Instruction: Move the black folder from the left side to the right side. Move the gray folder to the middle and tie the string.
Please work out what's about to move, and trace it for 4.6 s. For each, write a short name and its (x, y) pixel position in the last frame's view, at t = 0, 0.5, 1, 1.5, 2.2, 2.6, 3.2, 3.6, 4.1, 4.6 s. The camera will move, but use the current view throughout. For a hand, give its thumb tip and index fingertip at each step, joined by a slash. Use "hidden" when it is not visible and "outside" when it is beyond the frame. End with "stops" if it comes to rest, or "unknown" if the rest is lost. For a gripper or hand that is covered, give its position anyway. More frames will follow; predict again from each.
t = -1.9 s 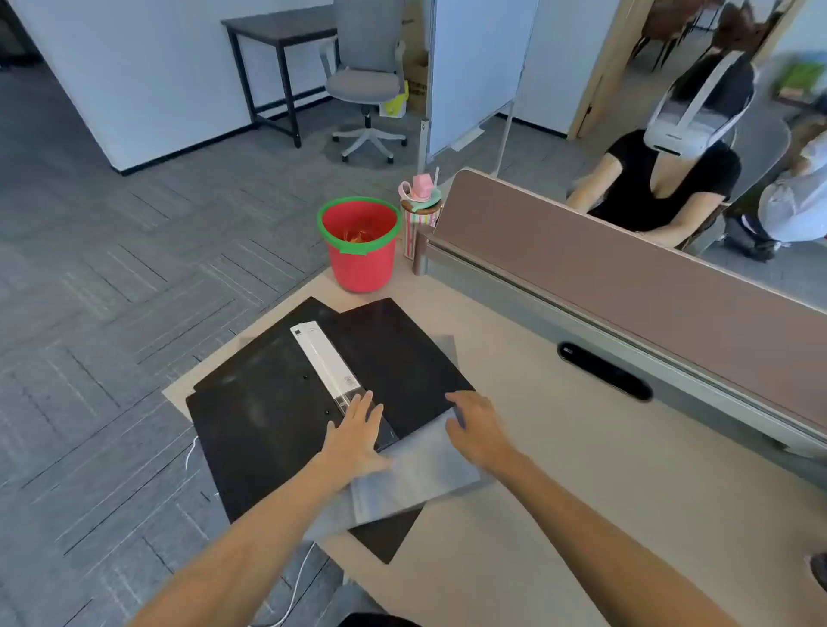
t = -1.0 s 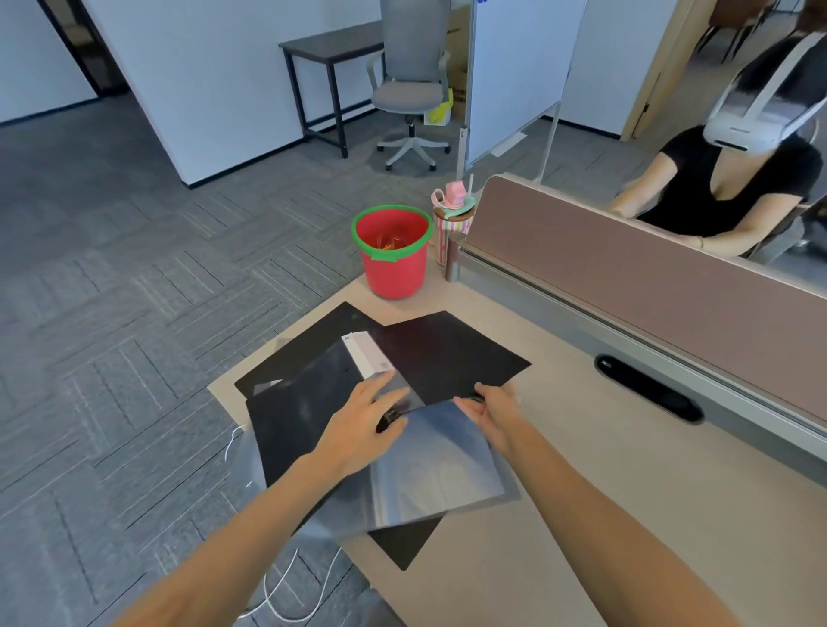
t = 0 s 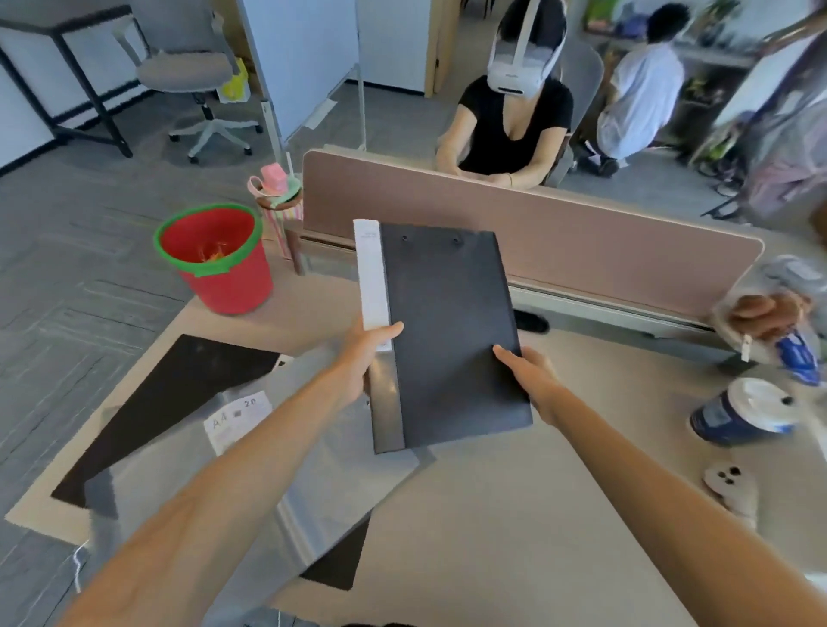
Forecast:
black folder with white spine label: (442, 336) (587, 467) (599, 460) stops
gray translucent folder with string: (265, 485) (265, 485) (265, 485) (265, 485) (264, 483) (331, 357) (450, 362) (453, 385) (401, 419) (403, 423)
left hand: (407, 326)/(397, 326) (529, 436)/(520, 424) (497, 454)/(495, 441) (344, 550)/(341, 473) (317, 512)/(292, 460) (273, 386)/(241, 360) (407, 357)/(392, 333) (405, 376)/(396, 355) (366, 408)/(348, 388) (379, 440)/(392, 414)
right hand: (497, 345)/(497, 350) (646, 485)/(647, 467) (606, 466)/(604, 445) (445, 443)/(439, 425) (385, 427)/(383, 410) (417, 367)/(410, 352) (514, 375)/(515, 357) (520, 424)/(513, 365) (505, 417)/(496, 428) (484, 436)/(481, 423)

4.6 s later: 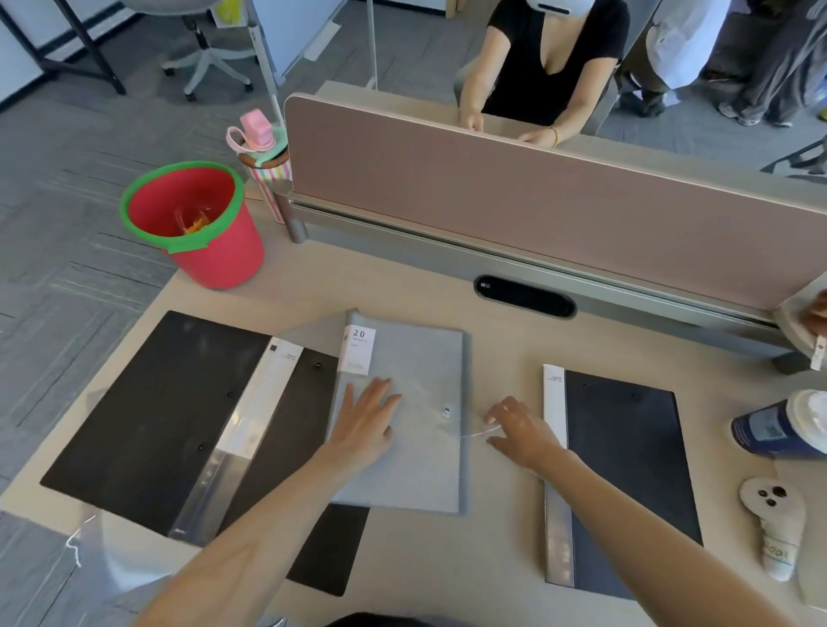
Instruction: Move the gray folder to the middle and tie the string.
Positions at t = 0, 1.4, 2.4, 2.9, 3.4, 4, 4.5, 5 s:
left hand: (377, 437)/(392, 407) (419, 434)/(419, 384) (421, 433)/(422, 383) (421, 432)/(422, 384) (421, 431)/(422, 383) (423, 433)/(425, 385) (423, 434)/(426, 387) (372, 420)/(351, 377)
right hand: (492, 436)/(489, 421) (446, 388)/(439, 393) (470, 412)/(475, 411) (463, 419)/(468, 420) (446, 387)/(453, 386) (455, 409)/(469, 410) (475, 408)/(461, 397) (475, 407)/(466, 389)

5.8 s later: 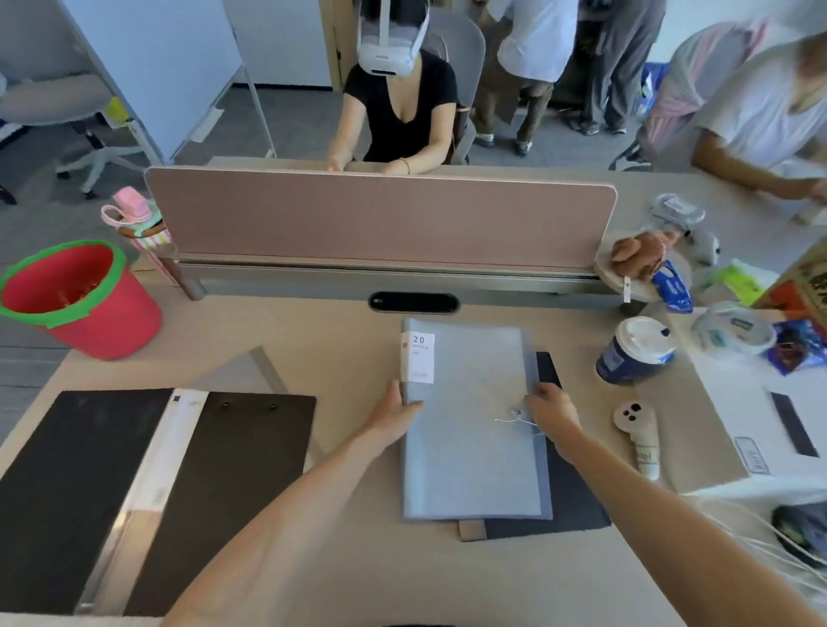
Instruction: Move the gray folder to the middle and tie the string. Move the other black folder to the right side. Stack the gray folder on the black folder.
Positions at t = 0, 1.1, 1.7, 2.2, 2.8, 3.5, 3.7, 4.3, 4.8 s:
black folder with white spine label: (571, 498) (571, 498) (571, 498) (571, 498) (571, 498) (571, 498) (571, 498) (583, 475) (412, 435)
gray translucent folder with string: (473, 421) (491, 429) (491, 429) (491, 429) (491, 429) (491, 429) (501, 438) (498, 439) (350, 427)
black folder with white spine label: (145, 494) (154, 493) (140, 454) (201, 392) (337, 423) (358, 437) stops
left hand: (423, 401)/(414, 391) (175, 489)/(167, 465) (137, 427)/(93, 416) (118, 364)/(114, 353) (282, 413)/(259, 374) (407, 429)/(406, 399) (457, 431)/(447, 410) (450, 414)/(443, 403) (305, 407)/(304, 397)
right hand: (531, 403)/(531, 392) (301, 396)/(332, 392) (265, 368)/(255, 348) (285, 312)/(280, 293) (381, 384)/(386, 387) (511, 407)/(518, 395) (542, 417)/(565, 405) (536, 417)/(545, 405) (413, 401)/(425, 391)

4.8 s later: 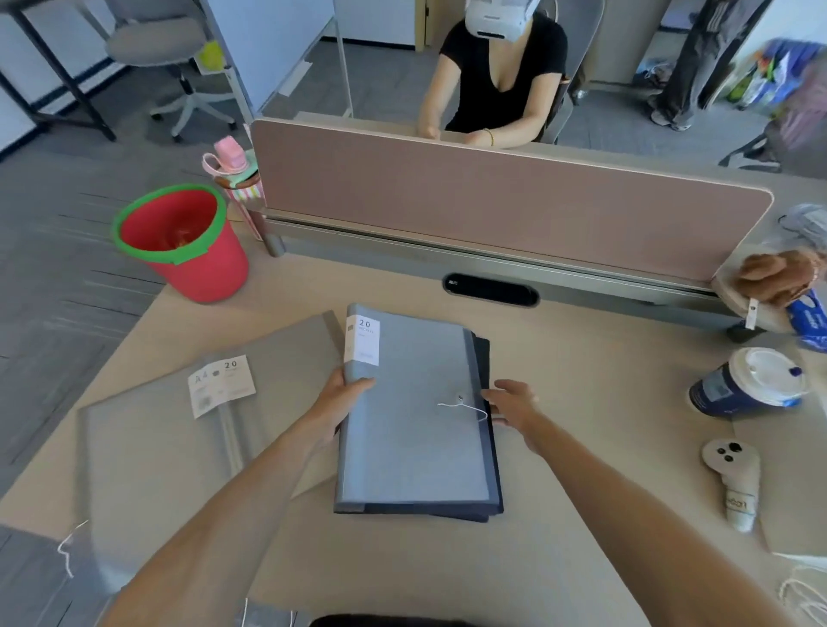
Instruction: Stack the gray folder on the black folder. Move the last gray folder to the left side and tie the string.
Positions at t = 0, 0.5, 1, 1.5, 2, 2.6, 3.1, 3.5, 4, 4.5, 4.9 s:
black folder with white spine label: (483, 433) (433, 505) (491, 517) (491, 517) (491, 517) (491, 517) (491, 517) (491, 517) (491, 517) hidden hidden
gray translucent folder with string: (416, 411) (441, 415) (553, 422) stops
black folder with white spine label: (459, 516) (357, 470) (473, 478) stops
gray translucent folder with string: (222, 446) (222, 446) (222, 446) (239, 436) (239, 424) (241, 405) (302, 312) (322, 408) (307, 431) stops
left hand: (376, 384)/(374, 373) (402, 390)/(398, 379) (473, 423)/(473, 409) (322, 481)/(318, 443) (249, 488)/(259, 440) (238, 475)/(227, 437) (231, 365)/(241, 365) (267, 446)/(270, 427) (241, 469)/(230, 442) (306, 470)/(306, 407) (310, 472)/(311, 397)
right hand: (483, 395)/(493, 387) (495, 398)/(499, 383) (519, 404)/(515, 388) (416, 409)/(403, 404) (364, 403)/(358, 402) (359, 386)/(350, 373) (389, 358)/(380, 339) (389, 393)/(382, 391) (388, 410)/(385, 404) (406, 422)/(386, 411) (361, 425)/(349, 420)

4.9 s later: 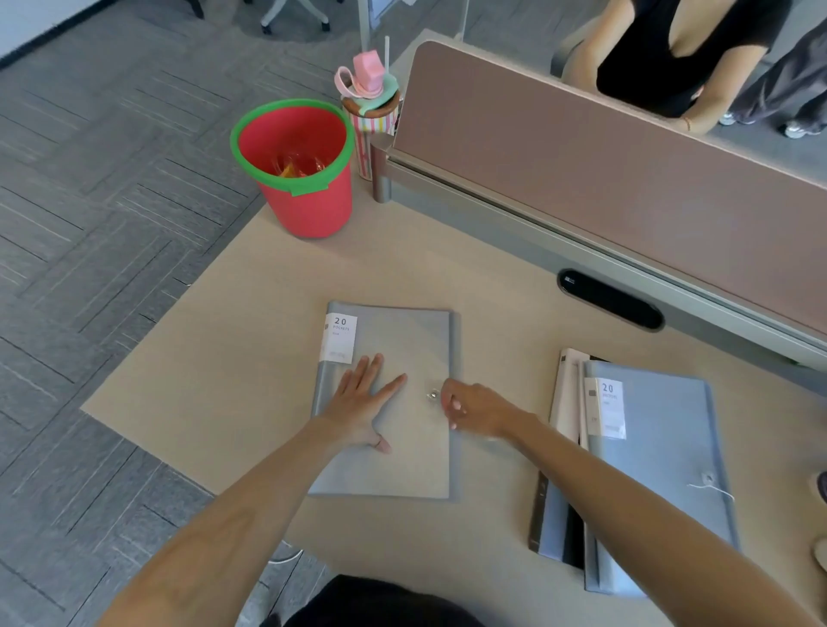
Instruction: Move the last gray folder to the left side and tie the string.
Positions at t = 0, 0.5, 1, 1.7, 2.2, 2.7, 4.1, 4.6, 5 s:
gray translucent folder with string: (385, 401) (384, 396) (386, 398) (386, 401) (387, 400) (386, 397) (396, 416) (531, 419) (768, 542)
left hand: (389, 449)/(401, 371) (388, 447)/(397, 366) (389, 447)/(397, 367) (388, 447)/(397, 367) (389, 446)/(398, 366) (388, 446)/(396, 366) (357, 399)/(327, 369) (466, 359)/(458, 350) (666, 463)/(646, 436)
right hand: (455, 419)/(447, 413) (423, 388)/(417, 390) (455, 396)/(449, 397) (458, 402)/(465, 395) (438, 415)/(438, 422) (445, 379)/(441, 384) (465, 398)/(465, 377) (587, 396)/(587, 377) (785, 473)/(774, 476)

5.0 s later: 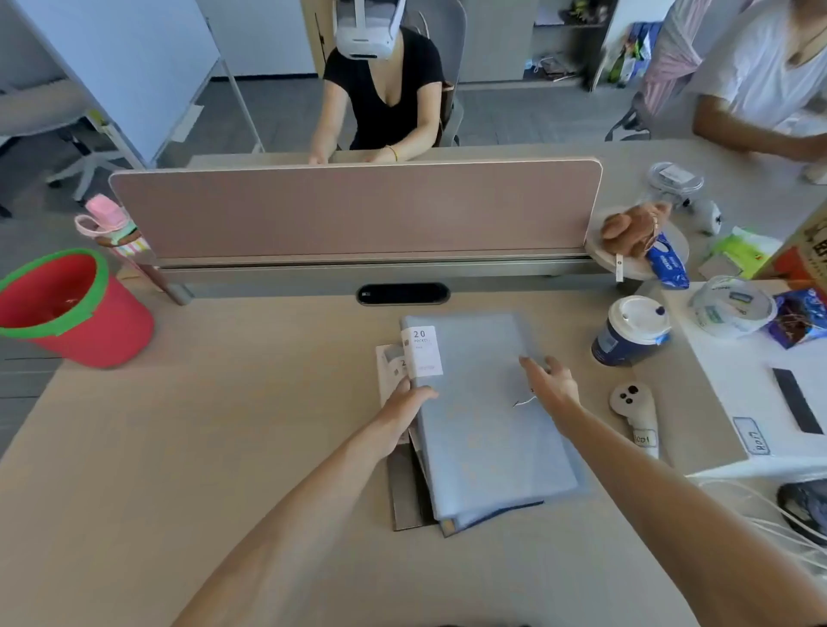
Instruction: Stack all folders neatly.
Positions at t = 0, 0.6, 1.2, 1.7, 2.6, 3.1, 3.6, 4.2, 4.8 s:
black folder with white spine label: hidden hidden hidden (411, 295) (422, 290) (436, 265) hidden hidden hidden
gray translucent folder with string: (463, 520) (394, 368) (330, 283) (392, 316) (396, 308) (434, 273) hidden hidden hidden
black folder with white spine label: (408, 481) (551, 477) (507, 344) (414, 281) (426, 278) (436, 253) hidden hidden hidden
gray translucent folder with string: (488, 414) (468, 421) (422, 348) (402, 377) (409, 355) (435, 333) (507, 377) (531, 379) (535, 379)
left hand: (438, 396)/(434, 384) (430, 399)/(408, 407) (378, 326)/(359, 315) (345, 364)/(333, 317) (348, 363)/(353, 313) (389, 355)/(381, 319) (470, 376)/(465, 365) (500, 368)/(483, 358) (509, 369)/(466, 344)
right hand: (521, 358)/(534, 365) (514, 392)/(520, 392) (480, 337)/(497, 339) (471, 364)/(474, 350) (452, 358)/(476, 351) (472, 359)/(496, 348) (539, 393)/(570, 369) (568, 398)/(591, 382) (569, 397)/(593, 377)

